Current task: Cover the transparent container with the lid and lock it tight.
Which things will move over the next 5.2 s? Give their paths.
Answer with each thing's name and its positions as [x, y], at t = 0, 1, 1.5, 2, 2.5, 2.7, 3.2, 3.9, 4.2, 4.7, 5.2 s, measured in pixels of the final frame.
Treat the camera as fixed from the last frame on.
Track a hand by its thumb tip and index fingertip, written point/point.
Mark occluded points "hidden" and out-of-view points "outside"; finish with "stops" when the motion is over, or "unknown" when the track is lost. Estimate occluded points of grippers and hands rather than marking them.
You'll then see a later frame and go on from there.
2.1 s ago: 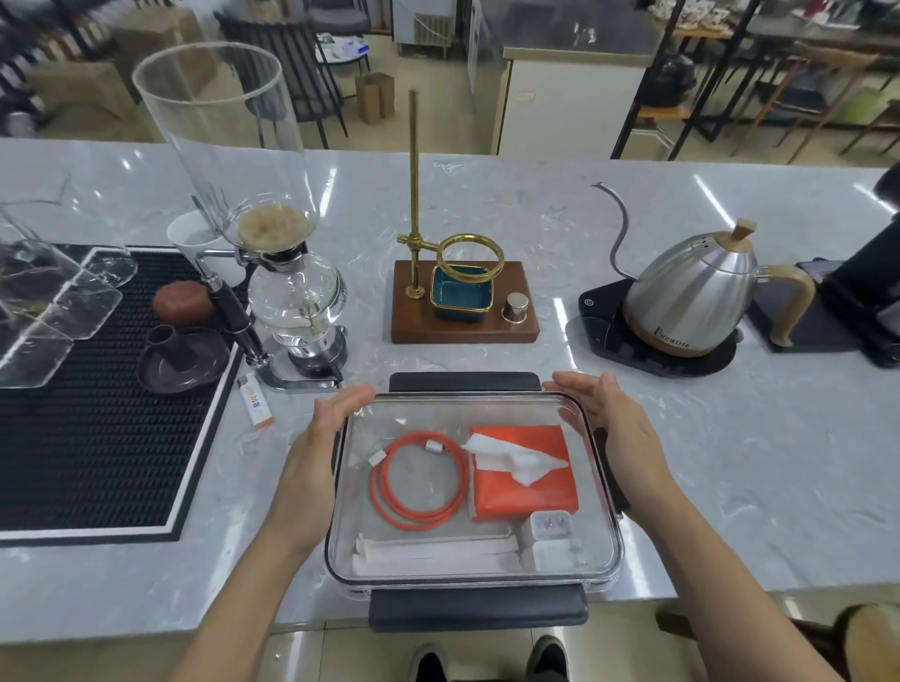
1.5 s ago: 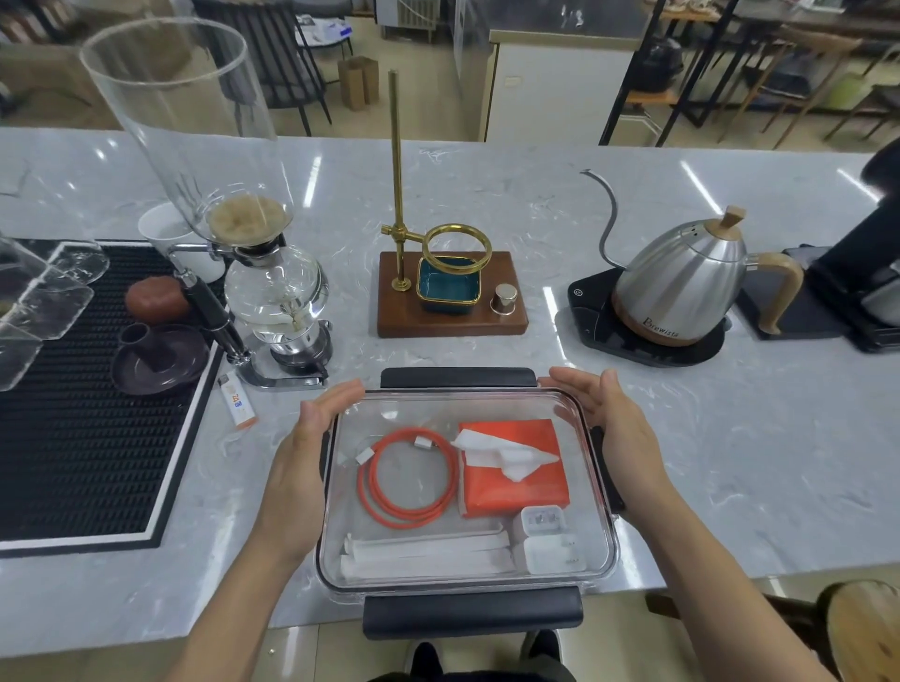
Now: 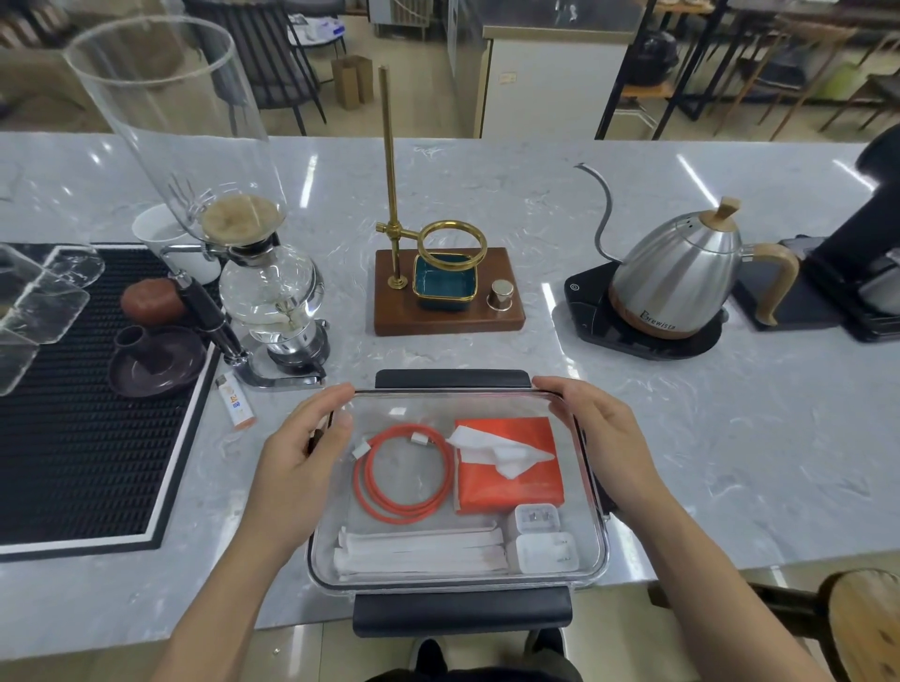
transparent container with black-latched lid: [458, 489] [473, 462] stops
left hand: [347, 417]/[359, 386] [348, 410]/[358, 371] [328, 392]/[343, 373] [355, 512]/[344, 448] [368, 530]/[326, 450] [361, 534]/[315, 454] [396, 546]/[329, 447] [430, 577]/[330, 443] [431, 577]/[334, 444] [447, 568]/[385, 441] [487, 580]/[465, 478]
right hand: [568, 385]/[536, 382] [555, 378]/[537, 357] [606, 353]/[577, 347] [596, 481]/[595, 419] [582, 493]/[615, 423] [579, 501]/[622, 427] [551, 509]/[600, 422] [529, 556]/[582, 423] [528, 558]/[581, 426] [537, 477]/[567, 395] [471, 378]/[475, 354]

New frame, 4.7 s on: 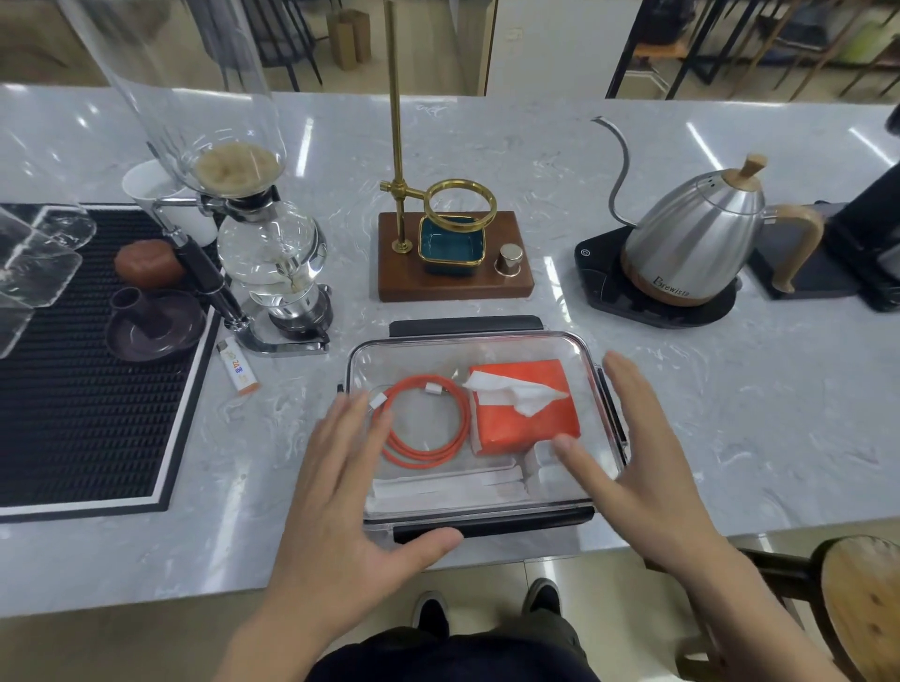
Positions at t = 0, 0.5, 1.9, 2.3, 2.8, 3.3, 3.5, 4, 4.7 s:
transparent container with black-latched lid: [480, 427] [477, 429] [477, 429] [477, 429] [476, 427] [485, 424] [490, 428] [511, 450] [506, 438]
left hand: [459, 531]/[394, 405] [498, 542]/[476, 443] [492, 538]/[473, 446] [490, 534]/[473, 447] [492, 541]/[471, 447] [466, 527]/[457, 452] [417, 470]/[408, 434] [403, 429]/[412, 393] [413, 480]/[405, 426]
right hand: [551, 441]/[585, 357] [480, 344]/[484, 320] [483, 340]/[485, 337] [481, 338]/[488, 341] [479, 330]/[488, 340] [506, 331]/[512, 343] [536, 348]/[548, 369] [584, 412]/[595, 440] [606, 474]/[569, 444]

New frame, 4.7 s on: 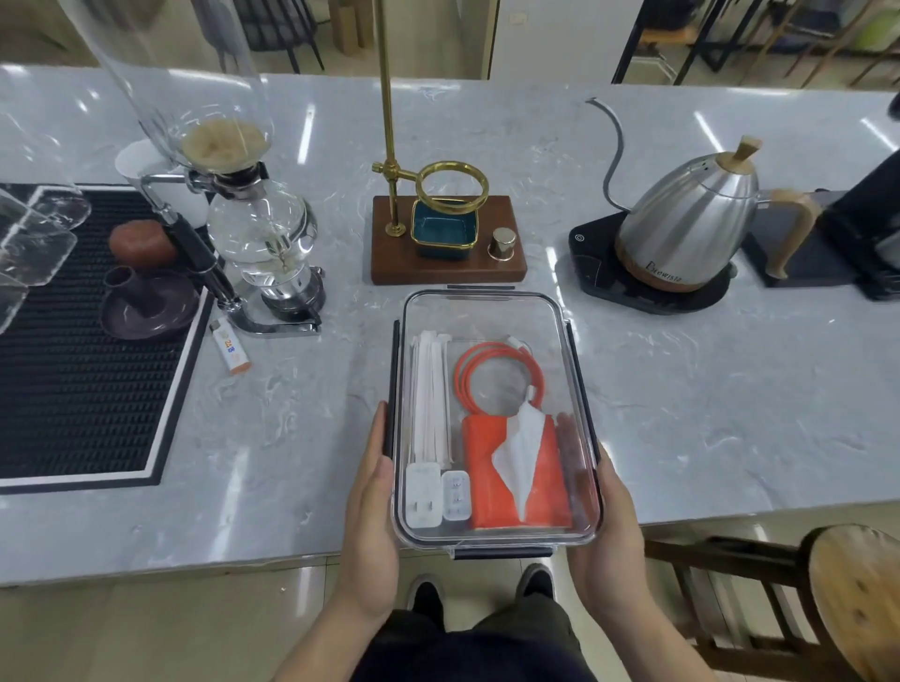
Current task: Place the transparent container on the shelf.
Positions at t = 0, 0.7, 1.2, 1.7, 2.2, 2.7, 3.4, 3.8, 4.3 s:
transparent container with black-latched lid: [492, 418] [481, 414] [451, 441] [294, 626] outside hidden hidden hidden hidden
left hand: [397, 454]/[393, 404] [376, 467]/[383, 410] [366, 554]/[341, 482] outside unknown
right hand: [590, 454]/[556, 426] [578, 452]/[553, 412] [563, 445]/[530, 392] [432, 558]/[372, 485] outside outside unknown

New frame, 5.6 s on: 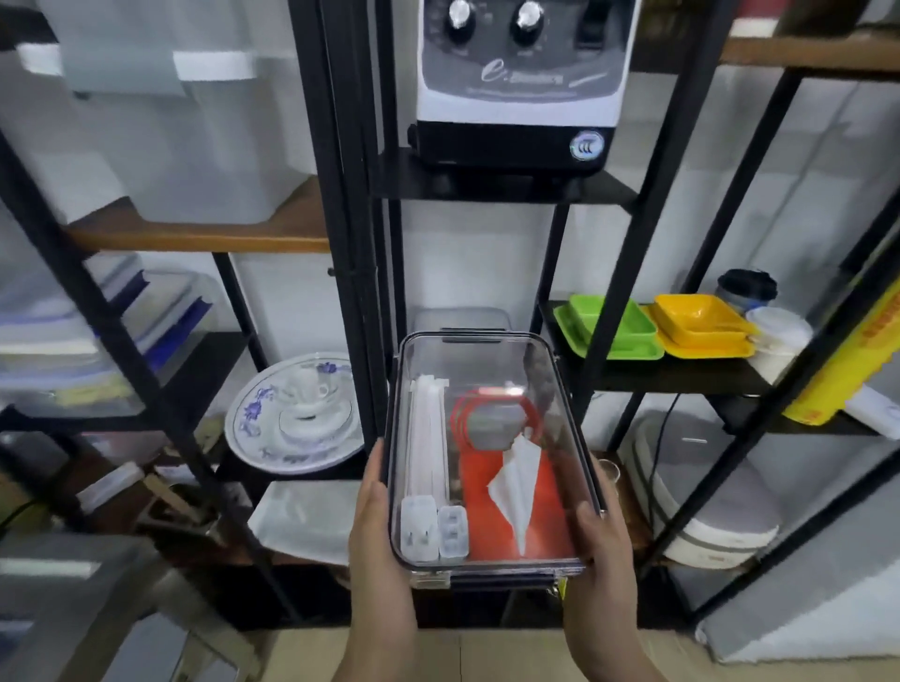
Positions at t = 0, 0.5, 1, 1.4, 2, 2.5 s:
transparent container with black-latched lid: [485, 451] [475, 361] [480, 323] [476, 320] [470, 317] [471, 314]
left hand: [388, 469]/[396, 427] [436, 377]/[408, 344] [428, 333]/[422, 319] [421, 325]/[419, 320] [418, 326]/[415, 320] [414, 323]/[416, 333]
right hand: [566, 510]/[570, 451] [538, 396]/[545, 369] [535, 345]/[538, 328] [532, 332]/[527, 327] [522, 321]/[521, 317] [526, 332]/[527, 323]

